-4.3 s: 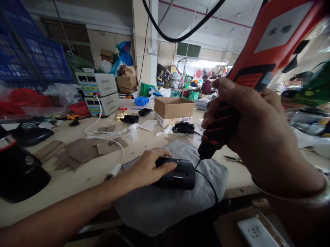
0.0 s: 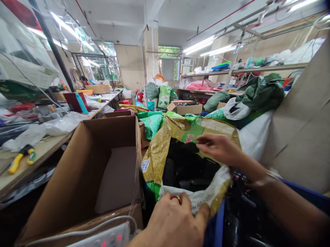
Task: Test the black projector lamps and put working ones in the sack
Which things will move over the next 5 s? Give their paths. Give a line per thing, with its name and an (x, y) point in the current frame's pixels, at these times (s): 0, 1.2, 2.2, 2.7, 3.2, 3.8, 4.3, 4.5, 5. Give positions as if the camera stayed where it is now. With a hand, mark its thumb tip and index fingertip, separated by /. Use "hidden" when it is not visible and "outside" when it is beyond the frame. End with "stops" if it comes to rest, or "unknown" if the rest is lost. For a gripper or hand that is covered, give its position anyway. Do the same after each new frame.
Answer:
black projector lamp: hidden (200, 139) outside outside outside outside outside outside outside
gold and green woven sack: (188, 161) (181, 170) (158, 168) stops
left hand: (197, 217)/(203, 202) (173, 196)/(165, 173) unknown
right hand: (201, 148)/(197, 144) (216, 43)/(198, 52) outside/(106, 217) outside/(101, 236) outside outside/(153, 245) unknown

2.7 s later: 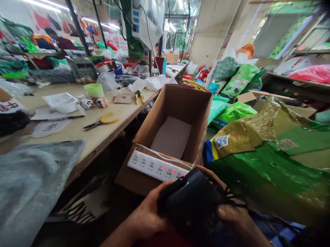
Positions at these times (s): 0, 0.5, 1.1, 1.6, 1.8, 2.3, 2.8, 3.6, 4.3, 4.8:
black projector lamp: (190, 202) (201, 198) (161, 181) (137, 171) (139, 172) (142, 160) (160, 142) (162, 134) (160, 139) (161, 142)
left hand: (180, 234)/(179, 183) (186, 202)/(177, 180) (146, 186)/(141, 173) (121, 183)/(118, 173) (124, 187)/(123, 175) (135, 176)/(133, 173) (150, 156)/(147, 151) (160, 139)/(159, 140) (161, 139)/(159, 129) (160, 141)/(159, 132)
right hand: (220, 207)/(200, 167) (215, 207)/(210, 189) (239, 206)/(233, 201) unknown

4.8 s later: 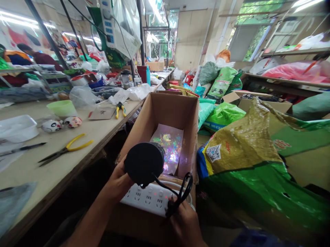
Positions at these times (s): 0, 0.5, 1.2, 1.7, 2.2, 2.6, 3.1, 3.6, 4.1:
black projector lamp: (144, 163) (148, 165) (159, 177) (179, 197) (189, 216) (186, 220) (186, 223) stops
left hand: (139, 170)/(139, 154) (139, 172)/(137, 164) (148, 191)/(148, 184) (165, 222)/(163, 203) outside/(170, 193) outside/(174, 195) outside/(180, 201) outside/(174, 210) (167, 230)/(168, 189)
right hand: (176, 212)/(169, 201) (172, 208)/(168, 205) (185, 196)/(186, 196) (182, 220)/(188, 187) (183, 233)/(186, 197) (189, 244)/(188, 204) outside/(191, 209) outside/(192, 210) outside/(190, 212)

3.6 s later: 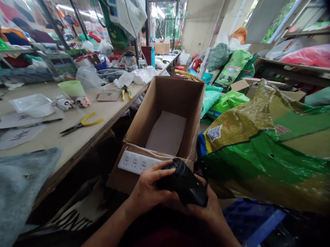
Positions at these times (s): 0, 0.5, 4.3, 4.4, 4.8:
black projector lamp: (186, 183) (185, 184) (150, 163) (167, 167) (189, 179)
left hand: (177, 198)/(177, 171) (170, 183)/(172, 158) (137, 171)/(139, 154) (157, 182)/(149, 163) (173, 182)/(167, 170)

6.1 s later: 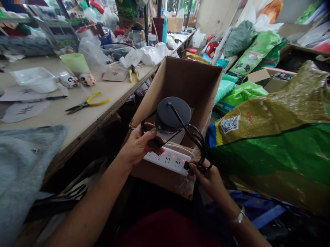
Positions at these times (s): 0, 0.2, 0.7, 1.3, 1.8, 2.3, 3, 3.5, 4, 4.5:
black projector lamp: (173, 117) (173, 121) (174, 124) (175, 124) (173, 128) (164, 129) (165, 129) (164, 130) (175, 135) (196, 157)
left hand: (158, 131)/(153, 128) (159, 133)/(154, 131) (160, 134)/(155, 131) (162, 132)/(157, 130) (163, 127)/(160, 126) (166, 133)/(160, 134) (165, 129)/(162, 134) (166, 134)/(162, 133) (165, 138)/(162, 137) (176, 165)/(180, 151)
right hand: (191, 164)/(190, 165) (182, 160)/(183, 159) (177, 163)/(176, 163) (179, 163)/(177, 164) (179, 166)/(174, 165) (178, 165)/(176, 166) (180, 166)/(176, 161) (179, 164)/(175, 163) (192, 157)/(188, 158) (195, 171)/(204, 151)

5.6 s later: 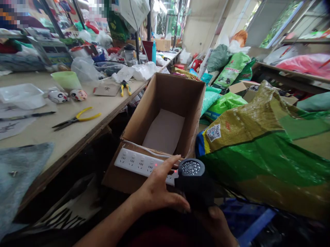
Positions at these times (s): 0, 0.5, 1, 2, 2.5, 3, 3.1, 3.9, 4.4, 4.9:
black projector lamp: (193, 184) (186, 187) (184, 187) (218, 218) outside hidden hidden hidden hidden hidden
black projector lamp: hidden hidden hidden hidden hidden hidden hidden (320, 176) outside (213, 167)
gold and green woven sack: (266, 148) (266, 148) (266, 148) (266, 148) (266, 148) (266, 148) (281, 170) (276, 164) (282, 174) (282, 174)
left hand: (192, 212)/(182, 156) (180, 166)/(182, 161) (171, 165)/(177, 161) (195, 194)/(200, 183) unknown

